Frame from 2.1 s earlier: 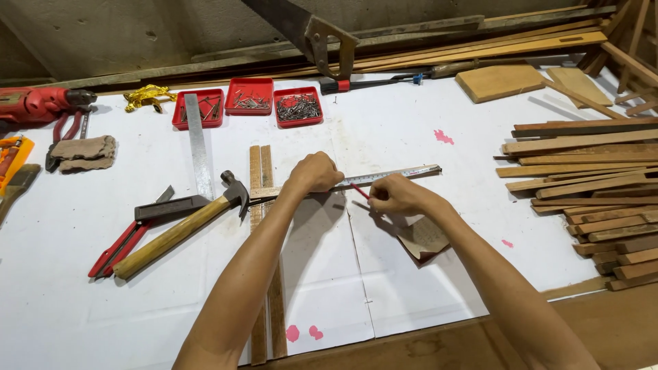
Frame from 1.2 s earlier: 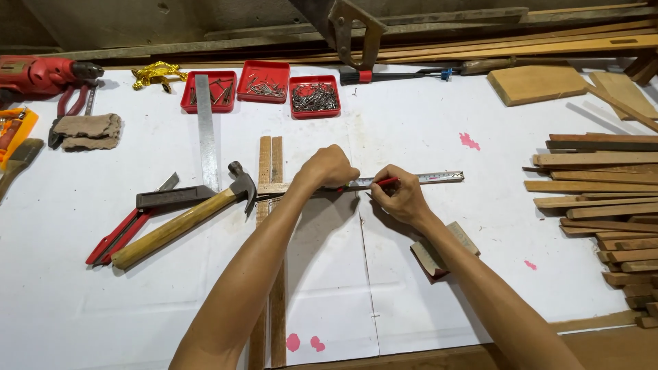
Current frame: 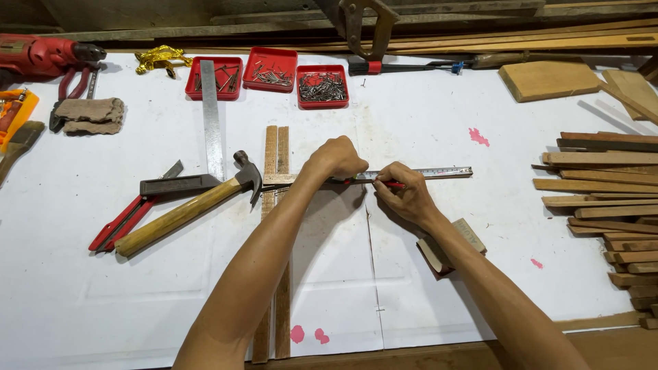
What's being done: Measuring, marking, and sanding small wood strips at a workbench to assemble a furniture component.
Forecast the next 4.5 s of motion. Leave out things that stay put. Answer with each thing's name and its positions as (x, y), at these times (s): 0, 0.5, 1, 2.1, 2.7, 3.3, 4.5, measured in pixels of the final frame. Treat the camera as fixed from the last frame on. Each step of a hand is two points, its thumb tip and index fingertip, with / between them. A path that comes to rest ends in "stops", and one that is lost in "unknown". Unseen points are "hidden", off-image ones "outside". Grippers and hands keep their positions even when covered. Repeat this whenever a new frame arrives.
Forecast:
green and black tape measure: (360, 177) (362, 177) (363, 175) (327, 167) (293, 202) (164, 164) (130, 115)
red pencil: (392, 184) (394, 183) (371, 203) (368, 187) (368, 187) (368, 187) hidden
left hand: (358, 168)/(346, 171) (360, 168)/(346, 170) (359, 169)/(348, 174) (338, 181)/(342, 156) (296, 216)/(300, 189) (138, 182)/(144, 153) (120, 118)/(117, 104)
right hand: (377, 183)/(382, 182) (381, 184)/(385, 183) (379, 215)/(384, 206) (400, 170)/(412, 177) (313, 213)/(304, 196) (187, 178)/(166, 157) (141, 130)/(134, 117)

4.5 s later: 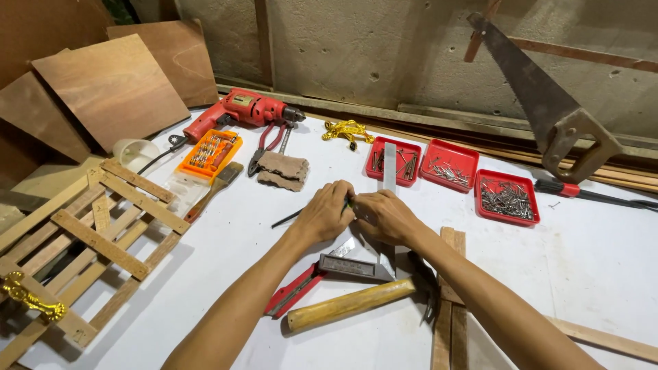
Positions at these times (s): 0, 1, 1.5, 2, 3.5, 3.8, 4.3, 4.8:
green and black tape measure: (350, 203) (353, 226) stops
red pencil: hidden hidden (591, 363) (624, 344) (611, 337) (602, 335) outside (576, 366)
left hand: (348, 209)/(348, 195) (527, 364)/(516, 361) outside outside/(605, 364) (600, 369)/(590, 366) (594, 368)/(589, 353) (601, 367)/(593, 354) (597, 365)/(581, 369)
right hand: (360, 224)/(357, 209) outside/(556, 348) outside outside (627, 364)/(628, 367) outside outside outside

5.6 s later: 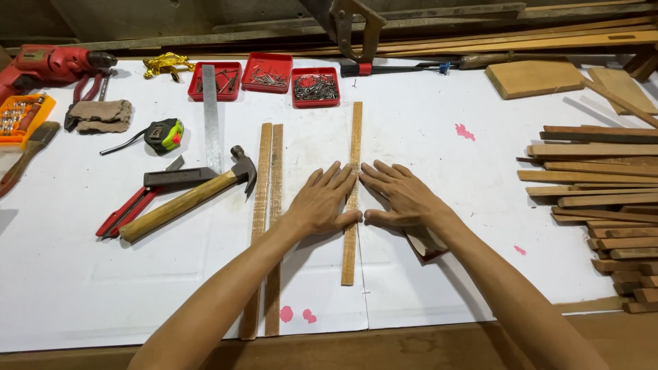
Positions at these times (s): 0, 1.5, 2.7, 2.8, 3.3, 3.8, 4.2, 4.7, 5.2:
thin wood strip: (353, 193) (361, 196) (362, 165) (365, 167) (365, 167) (365, 167) (365, 167) (361, 166) (359, 161)
folded sandpaper: (426, 243) (426, 243) (426, 243) (426, 243) (445, 239) (426, 233) (371, 203) (363, 152) (355, 108)
left hand: (363, 215)/(353, 174) (367, 206)/(357, 190) (370, 175)/(358, 165) (376, 177)/(368, 153) (426, 232)/(425, 213) (401, 247)/(419, 221) (346, 225)/(371, 205) (358, 166)/(359, 145) (354, 122)/(354, 106)
right hand: (363, 217)/(363, 174) (371, 221)/(368, 168) (369, 200)/(372, 151) (385, 201)/(386, 155) (454, 262)/(439, 210) (425, 242)/(423, 214) (372, 230)/(370, 200) (361, 188)/(364, 139) (359, 161)/(362, 102)

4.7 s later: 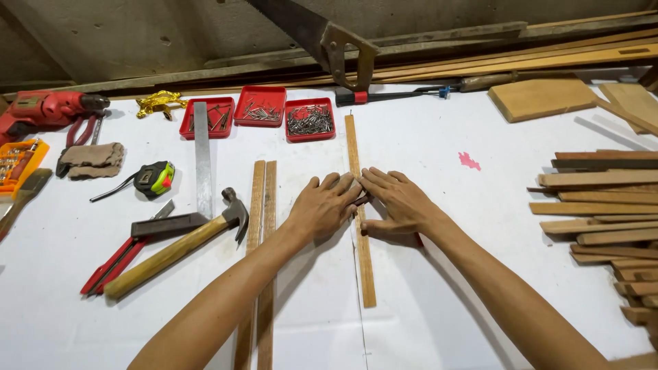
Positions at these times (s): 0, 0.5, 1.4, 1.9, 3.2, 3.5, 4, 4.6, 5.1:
folded sandpaper: (361, 194) (352, 147) (355, 216) (352, 180) (352, 168) (351, 147) (357, 181) (355, 141) (356, 187)
left hand: (356, 208)/(357, 185) (352, 159)/(352, 141) (358, 237)/(359, 216) (354, 194)/(357, 176) (354, 189)/(357, 173) (354, 166)/(356, 150) (355, 197)/(359, 184) (353, 153)/(356, 142) (355, 206)/(357, 193)
right hand: (361, 231)/(363, 177) (358, 200)/(360, 136) (360, 262)/(367, 221) (358, 234)/(365, 183) (354, 219)/(366, 180) (355, 219)/(365, 156) (352, 218)/(371, 162) (354, 213)/(372, 157) (355, 218)/(368, 158)

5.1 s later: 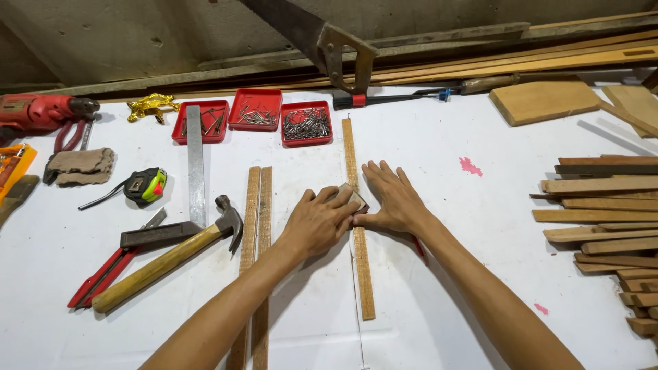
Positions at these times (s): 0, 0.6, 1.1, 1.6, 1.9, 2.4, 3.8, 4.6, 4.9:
folded sandpaper: (354, 199) (354, 173) (351, 163) (355, 182) (354, 188) (354, 149) (351, 182) (363, 235) (358, 190)
left hand: (353, 220)/(355, 205) (351, 191)/(355, 177) (350, 180)/(352, 167) (353, 199)/(355, 188) (349, 204)/(352, 192) (351, 162)/(355, 151) (352, 198)/(356, 187) (362, 257)/(366, 240) (359, 207)/(362, 193)
right hand: (352, 231)/(366, 168) (352, 226)/(368, 163) (349, 226)/(368, 163) (352, 224)/(369, 162) (350, 227)/(367, 165) (350, 223)/(368, 163) (358, 289)/(374, 201) stops

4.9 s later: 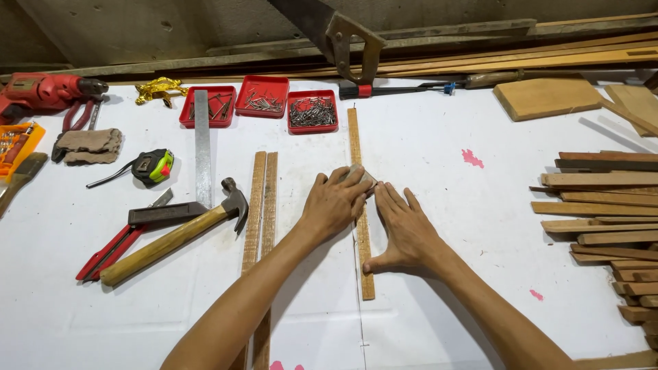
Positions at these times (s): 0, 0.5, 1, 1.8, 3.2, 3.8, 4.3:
folded sandpaper: (364, 180) (363, 244) (358, 174) (363, 243) (364, 241) (360, 158) (363, 232)
left hand: (364, 196)/(367, 182) (361, 268)/(366, 250) (357, 189)/(362, 177) (361, 268)/(367, 250) (362, 267)/(368, 248) (358, 174)/(362, 163) (364, 255)/(369, 236)

